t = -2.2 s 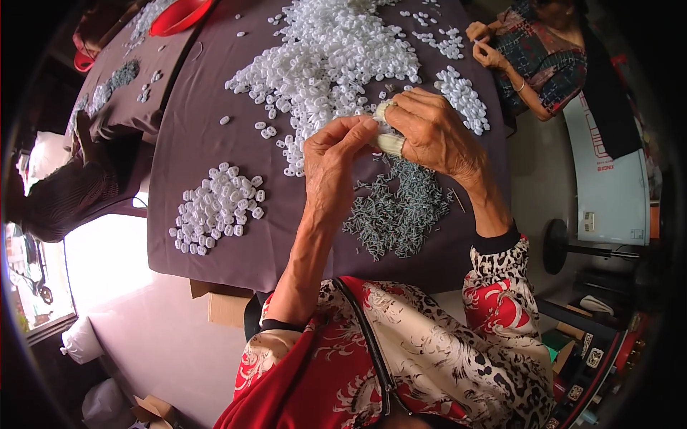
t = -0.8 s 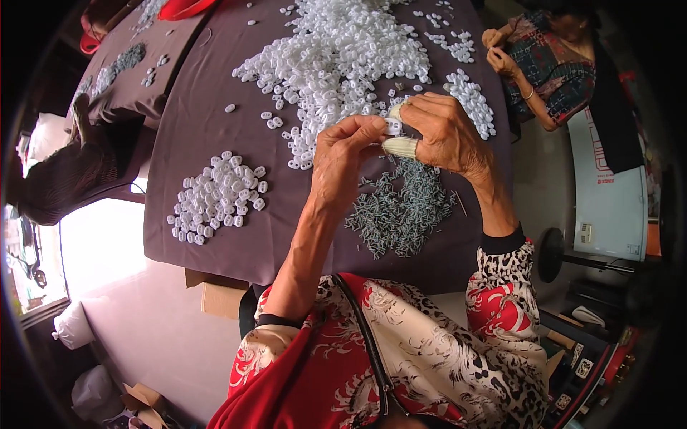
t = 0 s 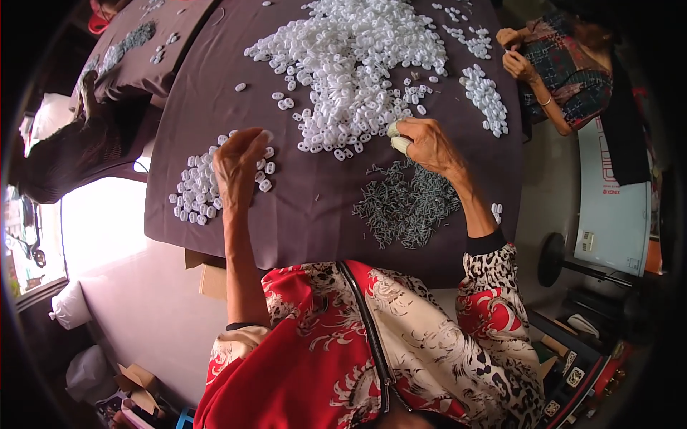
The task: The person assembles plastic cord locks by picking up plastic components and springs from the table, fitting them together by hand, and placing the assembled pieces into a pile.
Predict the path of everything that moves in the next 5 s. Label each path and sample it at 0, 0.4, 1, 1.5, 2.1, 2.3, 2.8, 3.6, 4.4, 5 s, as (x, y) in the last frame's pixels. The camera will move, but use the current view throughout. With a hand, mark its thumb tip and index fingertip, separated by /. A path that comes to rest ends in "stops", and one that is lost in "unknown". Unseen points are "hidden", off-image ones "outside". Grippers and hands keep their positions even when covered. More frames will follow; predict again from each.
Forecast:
white plastic cord lock plunger: hidden hidden hidden (339, 140) (344, 136) (344, 135) (352, 133) (379, 127) stops
left hand: (263, 136)/(262, 133) (243, 156)/(236, 150) (348, 156)/(346, 153) (339, 143)/(338, 141) (345, 138)/(345, 138) (345, 136)/(345, 137) (350, 134)/(354, 132) (373, 125)/(379, 119) (384, 125)/(384, 122) (386, 131)/(384, 129)
right hand: (395, 141)/(396, 133) (387, 145)/(385, 138) (401, 144)/(402, 141) (384, 156)/(384, 151) (387, 152)/(384, 150) (384, 155)/(383, 152) (391, 151)/(385, 146) (405, 130)/(388, 118) (403, 130)/(393, 113) (406, 137)/(395, 120)

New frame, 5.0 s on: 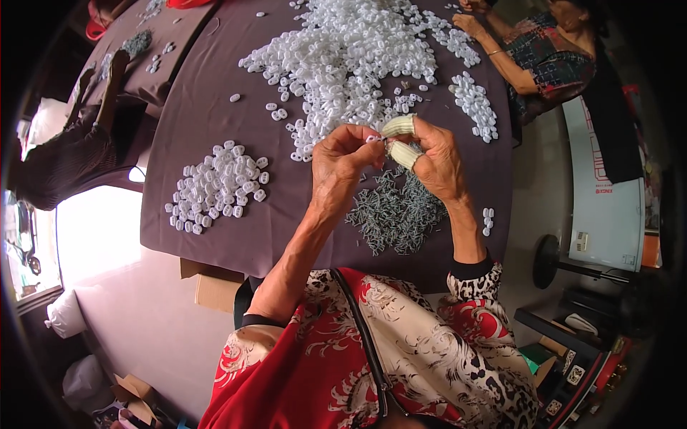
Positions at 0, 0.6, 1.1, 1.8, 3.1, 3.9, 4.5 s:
white plastic cord lock plunger: (374, 139) (378, 130) (398, 126) (386, 120) (382, 126) (382, 135) (382, 140)
small grey metal spring: (384, 139) (389, 130) (408, 121) (403, 120) (396, 126) (396, 132) (396, 141)
left hand: (379, 142)/(378, 140) (383, 134)/(382, 132) (399, 131)/(403, 121) (394, 122)/(394, 115) (391, 133)/(388, 127) (389, 138)/(386, 137) (391, 144)/(387, 143)
right hand: (399, 147)/(388, 131) (407, 139)/(397, 124) (437, 120)/(409, 103) (436, 124)/(414, 108) (428, 138)/(407, 122) (418, 139)/(406, 123) (412, 151)/(408, 135)

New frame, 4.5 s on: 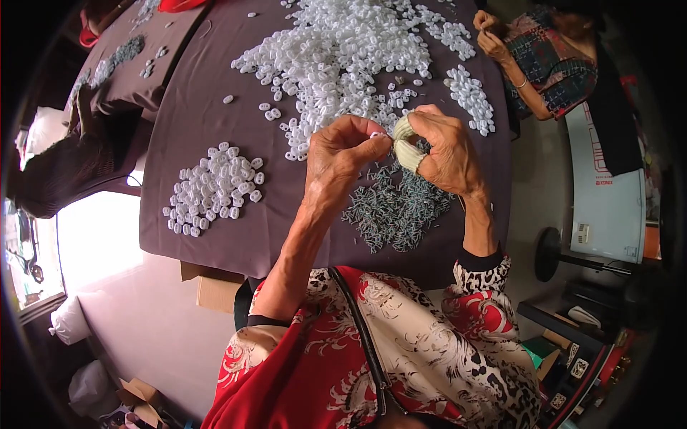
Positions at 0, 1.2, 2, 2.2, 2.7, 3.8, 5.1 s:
white plastic cord lock plunger: (377, 135) (382, 120) (378, 119) (376, 119) (376, 118) (371, 112) (369, 112)
small grey metal spring: (391, 136) hidden (389, 116) (387, 115) (385, 117) (382, 113) (379, 111)
left hand: (385, 139)/(381, 138) (379, 124)/(380, 116) unknown
right hand: (408, 145)/(403, 129) (406, 116)/(392, 97) (421, 117)/(396, 97) (421, 118)/(396, 98) (416, 120)/(395, 95) (408, 113)/(390, 98) (400, 114)/(382, 94)

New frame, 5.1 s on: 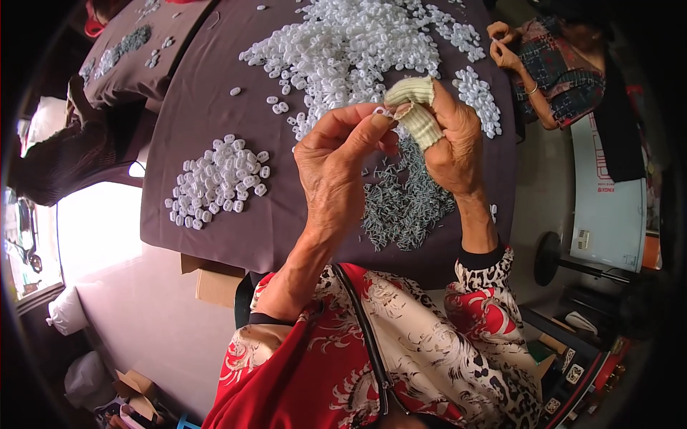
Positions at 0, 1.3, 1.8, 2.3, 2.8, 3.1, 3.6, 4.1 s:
white plastic cord lock plunger: (382, 112) (302, 89) (306, 93) (311, 97) (330, 102) (379, 108) (396, 95) (394, 106)
small grey metal spring: (392, 112) (311, 89) (313, 89) (318, 92) (337, 98) (387, 103) (403, 92) hidden
white oval cord lock housing: hidden hidden hidden hidden (380, 118) (404, 102) (417, 90) (410, 102)
left hand: (381, 117)/(381, 111) (303, 95)/(306, 87) (306, 98)/(309, 89) (310, 101)/(314, 93) (332, 105)/(334, 98) (380, 112)/(383, 106) (398, 102)/(400, 92) (399, 111)/(398, 98)
right hand: (413, 115)/(396, 94) (372, 145)/(371, 142) (375, 146)/(372, 141) (357, 156)/(353, 148) (391, 116)/(377, 111) (429, 108)/(409, 86) (441, 104)/(423, 71) (425, 107)/(413, 80)

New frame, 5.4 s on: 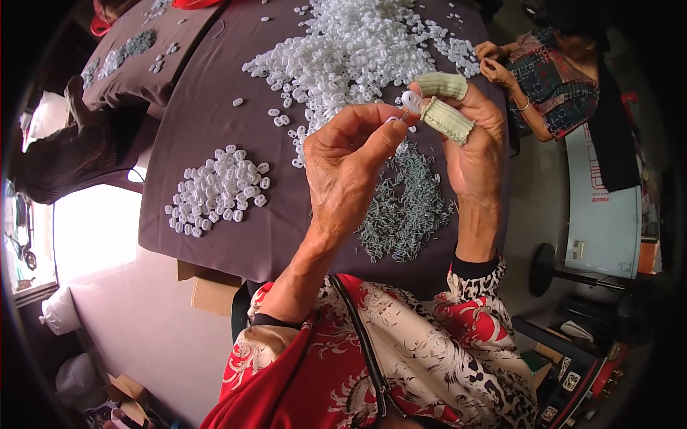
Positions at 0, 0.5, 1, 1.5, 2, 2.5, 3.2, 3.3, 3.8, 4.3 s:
white oval cord lock housing: (411, 101) (405, 102) (400, 104) (401, 104) (401, 105) (398, 99) (395, 103) (395, 102) (398, 106) (390, 110)
left hand: (398, 124)/(400, 116) (396, 123)/(398, 116) (390, 126)/(391, 119) (392, 124)/(391, 115) (392, 124)/(390, 115) (394, 120)/(390, 110) (390, 120)/(387, 109) stops
right hand: (432, 103)/(420, 83) (427, 105)/(414, 81) (424, 110)/(411, 84) (425, 111)/(410, 87) (423, 113)/(410, 87) (422, 108)/(408, 82) (417, 111)/(405, 88) (417, 110)/(406, 89) (419, 114)/(407, 93) (418, 119)/(403, 99)

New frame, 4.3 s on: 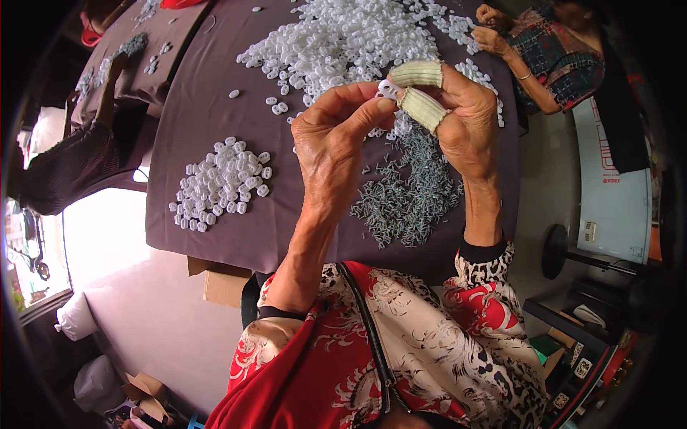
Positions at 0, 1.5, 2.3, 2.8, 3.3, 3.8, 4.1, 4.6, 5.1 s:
white oval cord lock housing: (388, 89) (392, 95) (396, 94) (396, 99) (399, 98) (400, 106) (401, 107) (401, 105) hidden
left hand: (389, 102)/(382, 91) (387, 100)/(389, 102) (380, 96)/(386, 98) (380, 92)/(388, 101) (385, 98)/(393, 103) (386, 98)/(392, 102) (387, 100)/(394, 105) (387, 99)/(395, 109) (389, 105)/(395, 114)
right hand: (419, 97)/(400, 76) (418, 109)/(399, 83) (402, 112)/(405, 81) (398, 115)/(397, 84) (400, 116)/(400, 83) (403, 120)/(403, 91) (406, 120)/(407, 96) (404, 120)/(408, 95) (403, 125)/(414, 105)

